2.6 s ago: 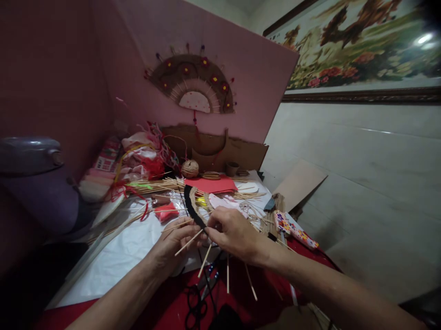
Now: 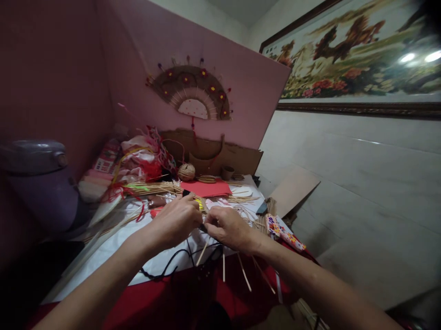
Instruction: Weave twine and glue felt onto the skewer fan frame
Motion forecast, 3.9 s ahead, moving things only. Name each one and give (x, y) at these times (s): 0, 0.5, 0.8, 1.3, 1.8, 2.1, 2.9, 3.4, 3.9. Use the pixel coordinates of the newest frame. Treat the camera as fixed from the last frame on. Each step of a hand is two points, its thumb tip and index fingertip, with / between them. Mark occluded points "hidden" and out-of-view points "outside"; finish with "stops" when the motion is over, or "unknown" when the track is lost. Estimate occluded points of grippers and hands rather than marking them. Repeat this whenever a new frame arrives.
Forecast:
skewer fan frame with woven twine: (215, 218) (217, 220) (219, 222) (226, 227) (226, 228) (225, 228) (224, 235) (220, 236) (217, 232)
floral patterned hot glue gun: (283, 232) (283, 232) (283, 232) (283, 232) (284, 224) (289, 223) (306, 218) (272, 228) (229, 247)
black yarn strand: (172, 258) (172, 259) (172, 259) (174, 258) (170, 264) (169, 266) (161, 271) (163, 275) (159, 277)
right hand: (210, 226)/(208, 229) (209, 229)/(208, 233) (216, 224)/(216, 230) (289, 226)/(284, 220) (290, 230)/(285, 224) (290, 230)/(289, 224) (304, 223)/(304, 218) (272, 240)/(269, 253) (230, 259)/(238, 264)

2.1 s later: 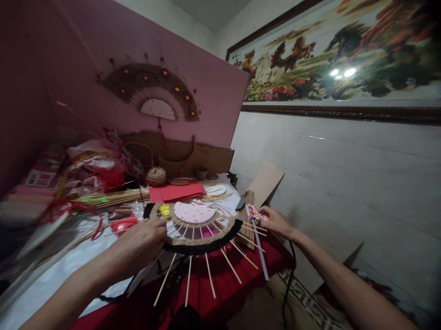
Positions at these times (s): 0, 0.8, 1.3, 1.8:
skewer fan frame with woven twine: (194, 230) (192, 237) (188, 239) (183, 236)
floral patterned hot glue gun: (256, 214) (268, 207) (230, 223) (189, 250)
black yarn strand: (131, 284) (119, 293) (121, 296) (114, 301)
left hand: (161, 238)/(163, 247) (152, 242)/(157, 252) (161, 251)/(165, 259) (169, 253)/(169, 262)
right hand: (256, 221)/(257, 215) (267, 212)/(268, 208) (232, 234)/(232, 246) (191, 261)/(203, 264)

